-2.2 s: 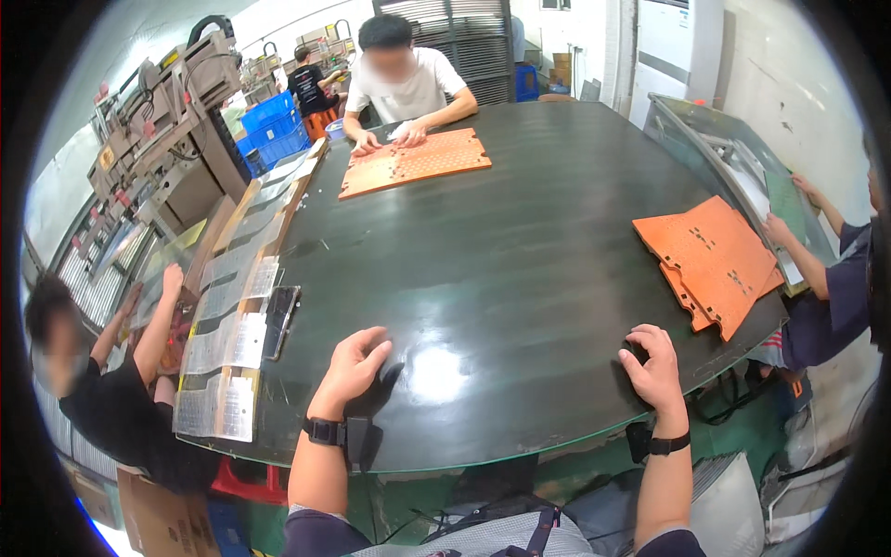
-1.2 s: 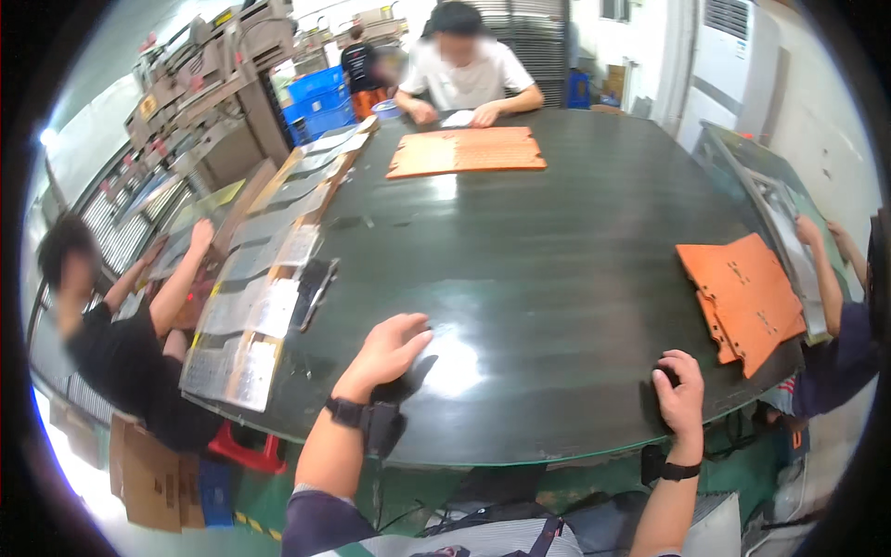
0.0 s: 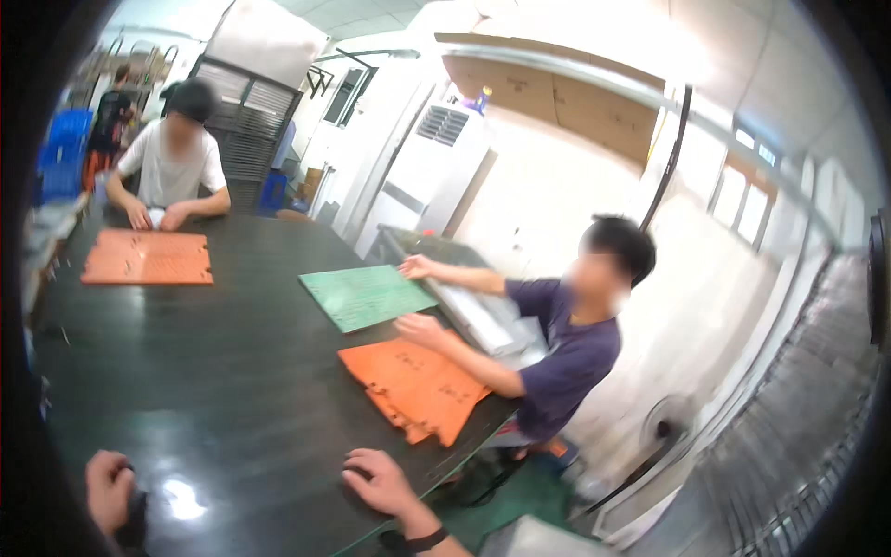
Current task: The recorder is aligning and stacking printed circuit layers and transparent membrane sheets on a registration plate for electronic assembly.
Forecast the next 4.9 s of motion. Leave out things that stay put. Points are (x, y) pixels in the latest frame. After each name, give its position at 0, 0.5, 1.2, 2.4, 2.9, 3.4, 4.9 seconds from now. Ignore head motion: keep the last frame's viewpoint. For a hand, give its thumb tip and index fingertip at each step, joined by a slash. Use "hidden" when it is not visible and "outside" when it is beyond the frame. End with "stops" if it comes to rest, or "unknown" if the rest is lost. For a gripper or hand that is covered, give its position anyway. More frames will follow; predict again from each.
right hand: (348, 470)/(350, 462) (342, 472)/(341, 462) (377, 465)/(376, 464) (354, 466)/(359, 466) (354, 468)/(359, 468) (355, 470)/(359, 470) (533, 420)/(551, 433)

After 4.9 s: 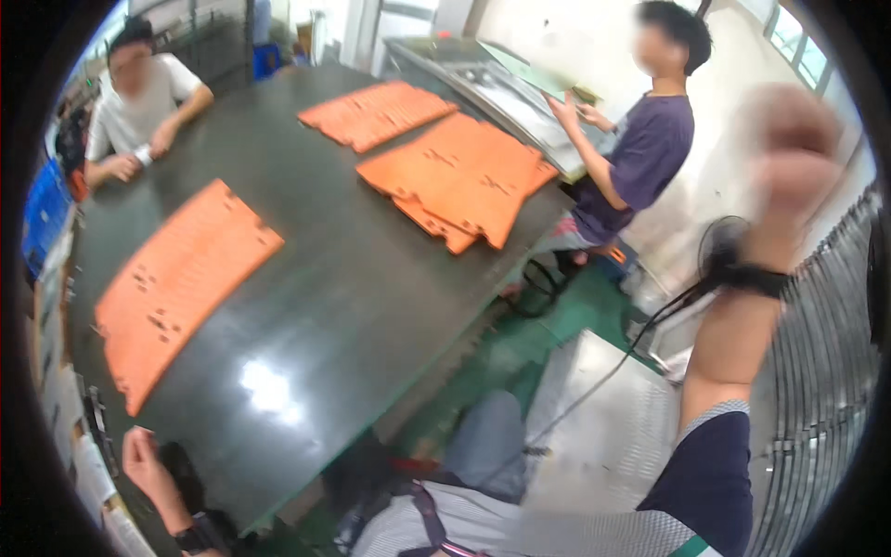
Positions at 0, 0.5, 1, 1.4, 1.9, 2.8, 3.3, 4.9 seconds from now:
orange perforated registration plate: (181, 285) (181, 285) (181, 285) (181, 285) (181, 285) (194, 295) (259, 368) (247, 362)
left hand: (136, 425)/(149, 440) (125, 403)/(137, 411) (173, 427)/(175, 451) (221, 338)/(196, 354) (210, 425)/(190, 450) (154, 401)/(130, 388) (201, 492)/(171, 486) unknown
right hand: (599, 217)/(621, 237) (504, 294)/(522, 303) (447, 302)/(472, 319) (474, 315)/(496, 334) (418, 390)/(422, 378) (290, 311)/(285, 252) (364, 381)/(366, 314) (351, 361)/(353, 326)

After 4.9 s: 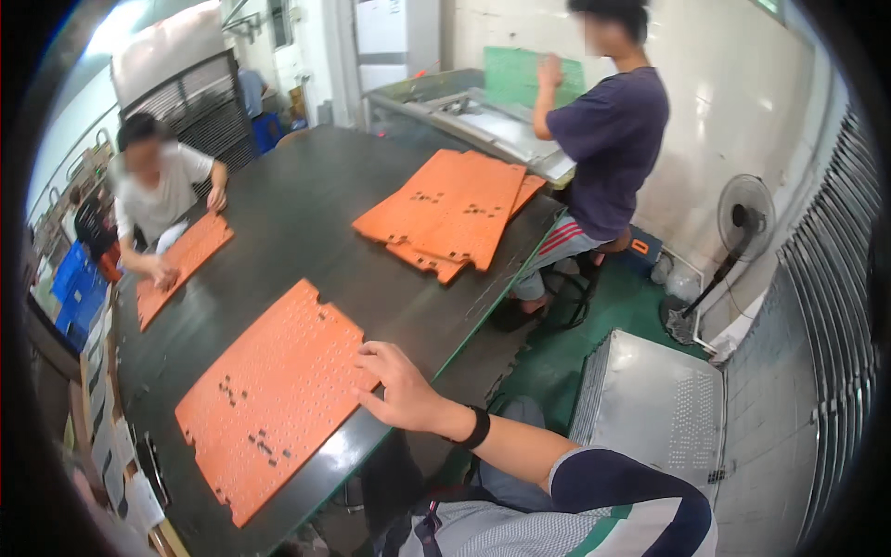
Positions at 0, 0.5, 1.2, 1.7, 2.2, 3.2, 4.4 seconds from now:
transparent keyboard circuit membrane: hidden (224, 323) (238, 451) (277, 436) (276, 437) (288, 427) (303, 436)
transparent keyboard circuit membrane: hidden hidden (160, 556) (160, 556) (160, 556) (160, 556) (108, 430)
right hand: (357, 389)/(356, 359) (345, 355)/(334, 361) (415, 270)/(409, 272) (395, 303)/(393, 304) (389, 310)/(391, 313) (385, 392)/(366, 348) (312, 420)/(305, 407)

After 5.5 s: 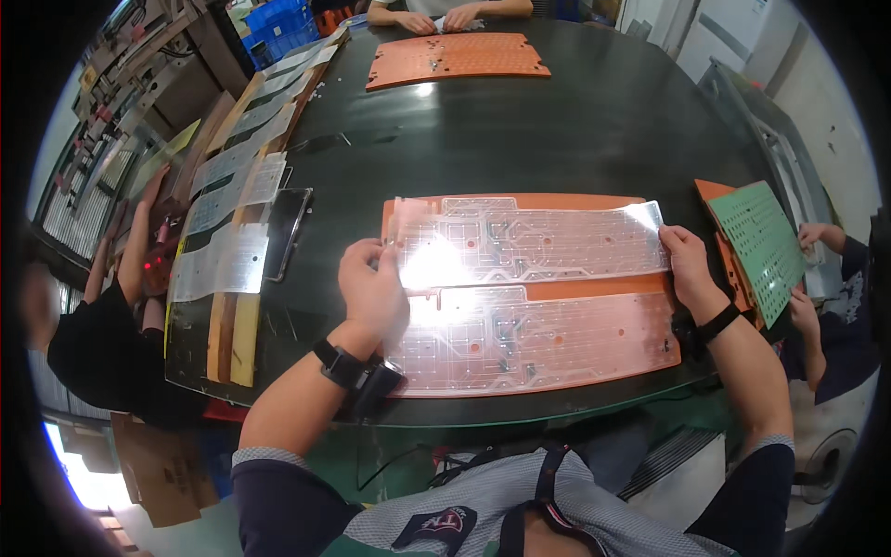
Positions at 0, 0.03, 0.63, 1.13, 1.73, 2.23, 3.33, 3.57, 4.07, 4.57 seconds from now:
left hand: (389, 248)/(387, 258) (387, 248)/(386, 259) (449, 294)/(412, 236) (441, 288)/(407, 236) (449, 302)/(415, 236) (453, 335)/(420, 257) (483, 262)/(465, 203) (460, 296)/(443, 236) (597, 364)/(574, 295) (431, 347)/(392, 293)
right hand: (661, 224)/(653, 231) (660, 225)/(652, 233) (646, 238)/(646, 244) (643, 232)/(642, 238) (612, 288)/(625, 233) (619, 291)/(639, 238) (619, 263)/(641, 217) (589, 284)/(612, 237) (627, 335)/(659, 283) (647, 330)/(665, 277)

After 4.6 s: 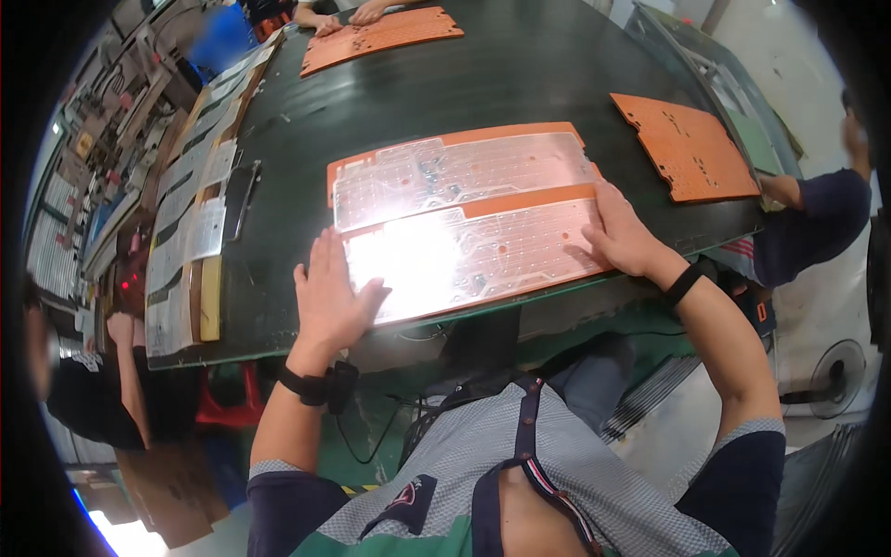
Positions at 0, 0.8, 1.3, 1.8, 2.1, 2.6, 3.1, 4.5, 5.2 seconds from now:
transparent keyboard circuit membrane: (471, 259) (424, 275) (717, 152) (756, 392) (677, 443) (670, 447) (687, 452) stops
transparent keyboard circuit membrane: (459, 173) (459, 173) (459, 173) (459, 173) (459, 173) (459, 173) (459, 173) (483, 172) (674, 86)
left hand: (374, 278)/(333, 235) (358, 362)/(358, 351) (686, 334)/(691, 314) (697, 384)/(722, 356) (646, 412)/(676, 400) (609, 329)/(627, 312) (592, 341)/(606, 319) (552, 385)/(550, 362) (690, 340)/(692, 318)
right hand: (581, 228)/(590, 179) (392, 239)/(413, 246) (806, 85)/(819, 103) (775, 481)/(770, 480) (633, 507)/(629, 504) (618, 470)/(616, 467) (644, 456)/(638, 452) (351, 207)/(368, 203) (745, 4)/(755, 15)

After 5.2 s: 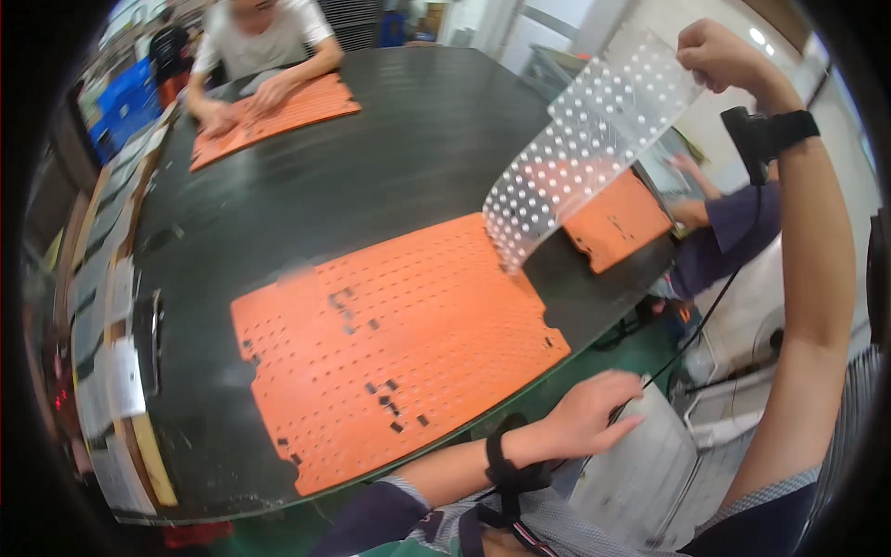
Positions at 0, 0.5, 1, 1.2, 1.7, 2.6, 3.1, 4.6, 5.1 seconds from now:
orange perforated registration plate: (397, 341) (397, 341) (397, 341) (397, 341) (397, 341) (397, 341) (456, 313) (598, 212) (598, 212)
orange perforated registration plate: (274, 117) (274, 117) (274, 117) (274, 117) (274, 117) (274, 117) (274, 117) (274, 117) (327, 258)
transparent keyboard circuit membrane: (588, 146) (681, 398) (555, 516) (536, 531) (537, 537) hidden hidden hidden hidden
left hand: (637, 412)/(636, 392) (646, 415)/(662, 381) (569, 494)/(598, 488) (566, 480)/(592, 474) (560, 444)/(584, 432) (320, 418)/(292, 377) (351, 420)/(322, 382) (230, 312)/(182, 279) (273, 409)/(237, 371)
right hand: (684, 57)/(694, 68) (768, 445)/(762, 447) outside outside outside (555, 340)/(571, 309) (592, 331)/(582, 318) (439, 254)/(444, 198) (460, 287)/(457, 227)

